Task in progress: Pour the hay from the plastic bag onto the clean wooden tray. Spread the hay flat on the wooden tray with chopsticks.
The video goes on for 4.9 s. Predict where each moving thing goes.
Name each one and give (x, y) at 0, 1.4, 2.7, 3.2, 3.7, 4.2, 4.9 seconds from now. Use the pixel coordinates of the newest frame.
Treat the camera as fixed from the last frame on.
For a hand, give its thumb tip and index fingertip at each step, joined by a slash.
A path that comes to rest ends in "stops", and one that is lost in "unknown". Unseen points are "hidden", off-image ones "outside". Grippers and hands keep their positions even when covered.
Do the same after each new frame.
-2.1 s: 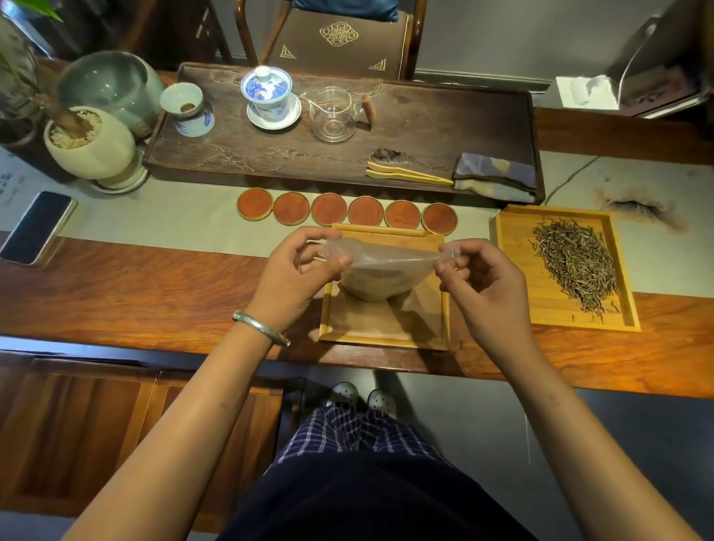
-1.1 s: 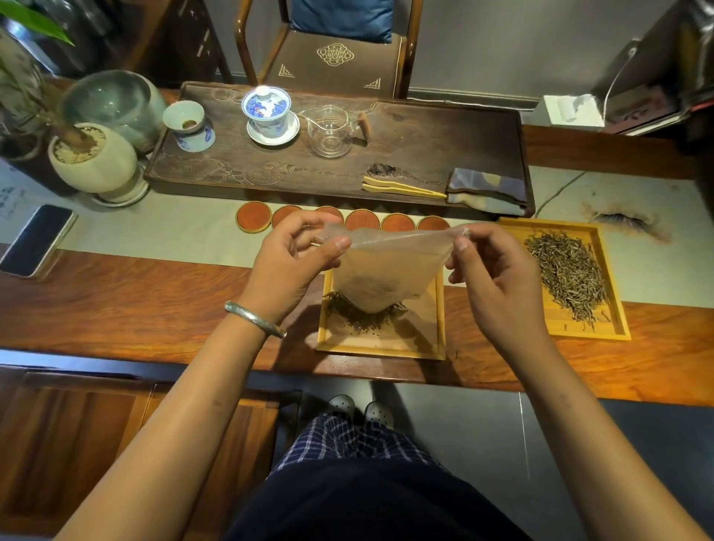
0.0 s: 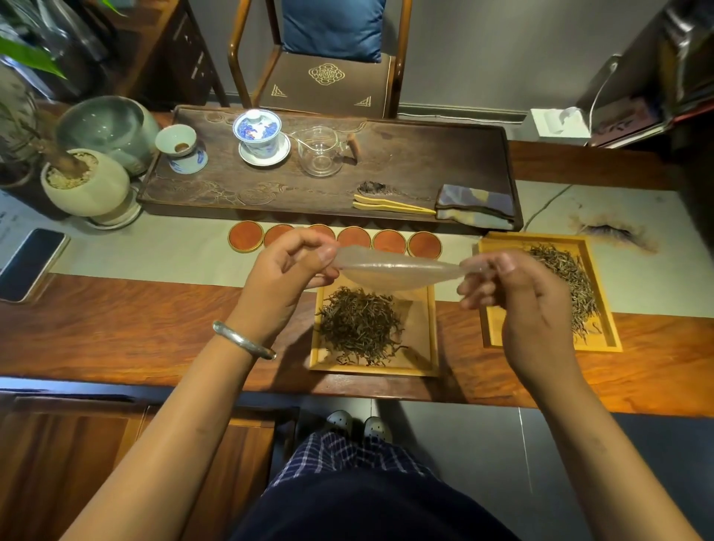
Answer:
clear plastic bag: (396, 270) (369, 320) (210, 282) stops
bamboo tongs (chopsticks): (392, 205) (392, 205) (392, 205) (386, 205) (376, 315) (382, 315) (341, 346)
pile of hay (dried tea leaves): (359, 325) (359, 325) (359, 325) (359, 325) (359, 325) (357, 317) (363, 310)
left hand: (334, 248)/(338, 243) (321, 326)/(328, 326) (212, 267)/(209, 255) (305, 282)/(309, 276) (304, 306)/(309, 309) (305, 325)/(310, 329) (307, 329)/(314, 325)
right hand: (502, 253)/(462, 263) (412, 337)/(406, 332) (357, 206)/(360, 203) (381, 205)/(384, 197) (373, 326)/(377, 313) (380, 325)/(384, 309) (345, 356)/(346, 342)

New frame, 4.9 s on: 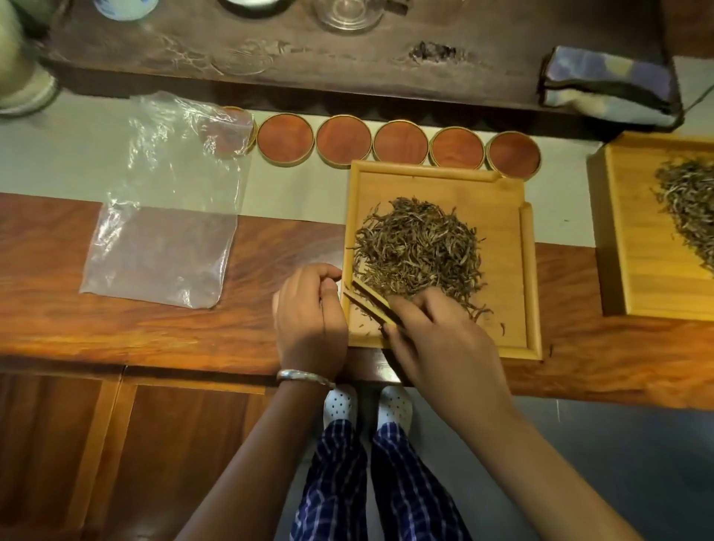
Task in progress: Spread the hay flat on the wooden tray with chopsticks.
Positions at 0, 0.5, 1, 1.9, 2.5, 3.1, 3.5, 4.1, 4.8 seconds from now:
bamboo tongs (chopsticks): (386, 311) (420, 316) (429, 324) (469, 347) (514, 348) (456, 342) (450, 337) (467, 291) (453, 254)
right hand: (394, 327)/(393, 305) (427, 329)/(429, 303) (434, 342)/(436, 317) (473, 362)/(475, 334) (517, 369)/(525, 341) (465, 356)/(468, 331) (455, 353)/(458, 329) (470, 305)/(479, 285) (457, 262)/(466, 243)

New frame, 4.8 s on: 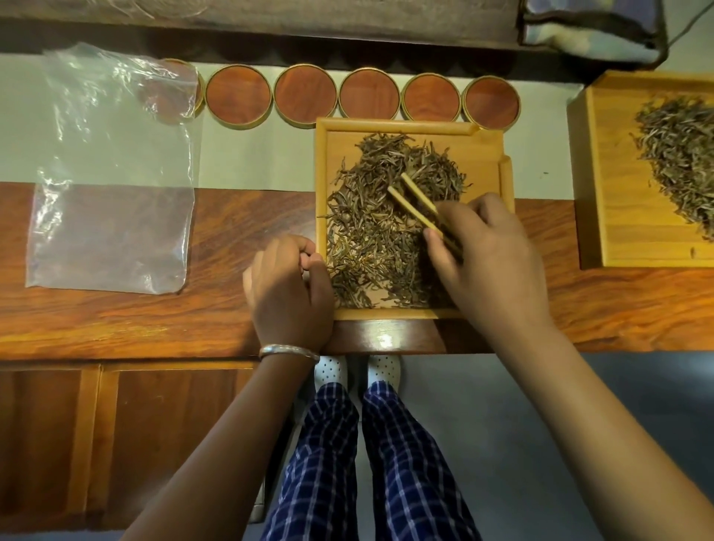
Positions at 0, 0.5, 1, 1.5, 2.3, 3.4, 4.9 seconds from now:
bamboo tongs (chopsticks): (431, 218) (420, 208) (420, 247) (411, 229) (409, 223) (372, 193) (431, 233)
right hand: (435, 227)/(444, 205) (422, 220)/(434, 198) (423, 259)/(430, 236) (410, 238)/(420, 216) (409, 231)/(421, 210) (371, 191)/(383, 176) (426, 241)/(436, 220)

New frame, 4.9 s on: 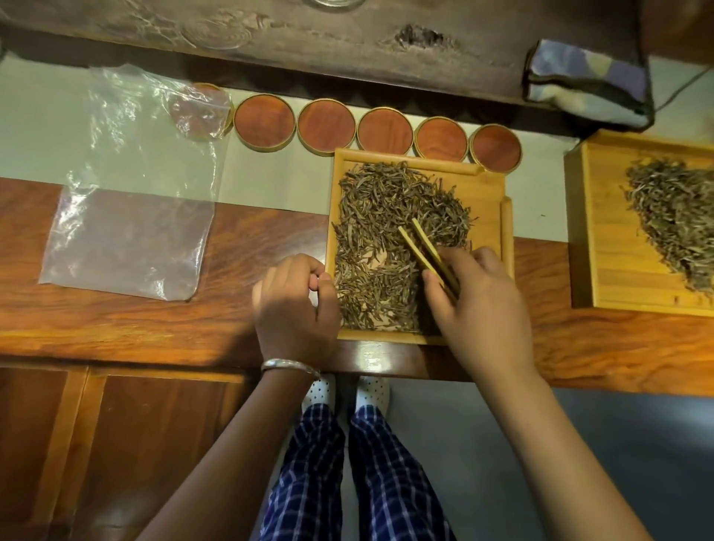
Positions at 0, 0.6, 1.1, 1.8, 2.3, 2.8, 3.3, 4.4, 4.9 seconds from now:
bamboo tongs (chopsticks): (435, 262) (434, 253) (471, 246) (480, 248) (443, 257) (422, 228) (437, 214) (409, 282) (469, 284)
pile of hay (dried tea leaves): (395, 243) (397, 244) (401, 248) (407, 249) (409, 246) (410, 247) (405, 246) (415, 242) (418, 246)
right hand: (431, 269)/(441, 251) (430, 262)/(443, 245) (468, 248)/(479, 232) (481, 249)/(491, 236) (440, 265)/(447, 247) (423, 234)/(430, 221) (438, 221)/(449, 209) (411, 291)/(418, 277) (468, 301)/(475, 279)

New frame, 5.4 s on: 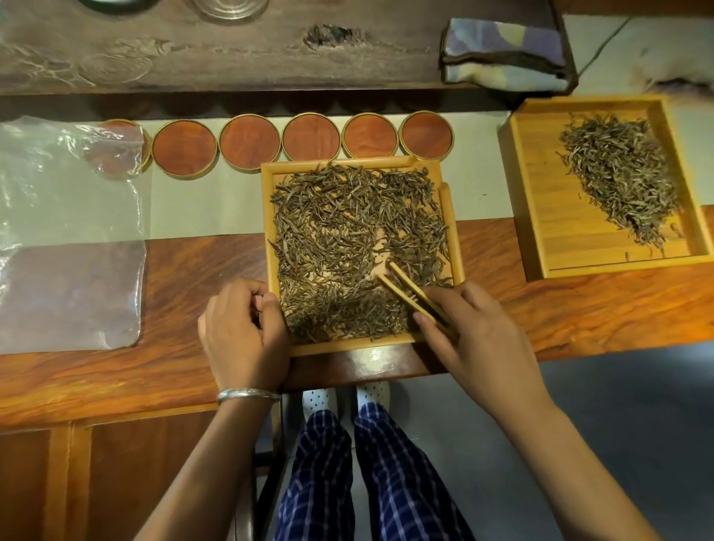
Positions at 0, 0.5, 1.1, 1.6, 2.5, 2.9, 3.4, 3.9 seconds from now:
bamboo tongs (chopsticks): (417, 299) (400, 305) (381, 282) (395, 247) (371, 205) (335, 203) (348, 299) (391, 279)
right hand: (419, 317)/(423, 293) (402, 321)/(404, 296) (381, 294)/(389, 276) (395, 254)/(405, 235) (366, 212)/(376, 193) (333, 208)/(346, 193) (348, 313)/(354, 291) (389, 292)/(398, 275)

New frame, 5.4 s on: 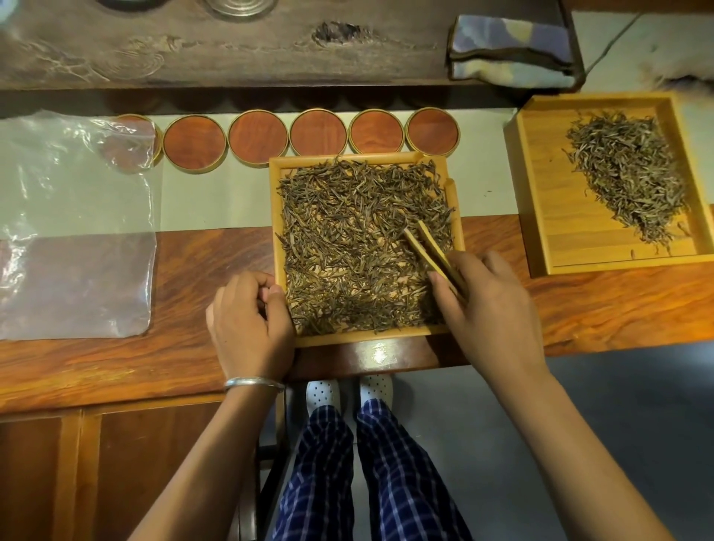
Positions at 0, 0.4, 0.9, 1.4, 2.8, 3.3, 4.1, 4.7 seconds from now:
bamboo tongs (chopsticks): (438, 261) (437, 265) (363, 324) (420, 321) (410, 258) (413, 246) (378, 219) (325, 266)
right hand: (436, 273)/(449, 254) (436, 278)/(448, 260) (365, 338)/(372, 317) (417, 338)/(425, 314) (405, 262)/(419, 243) (408, 255)/(421, 235) (377, 229)/(389, 214) (327, 278)/(337, 258)

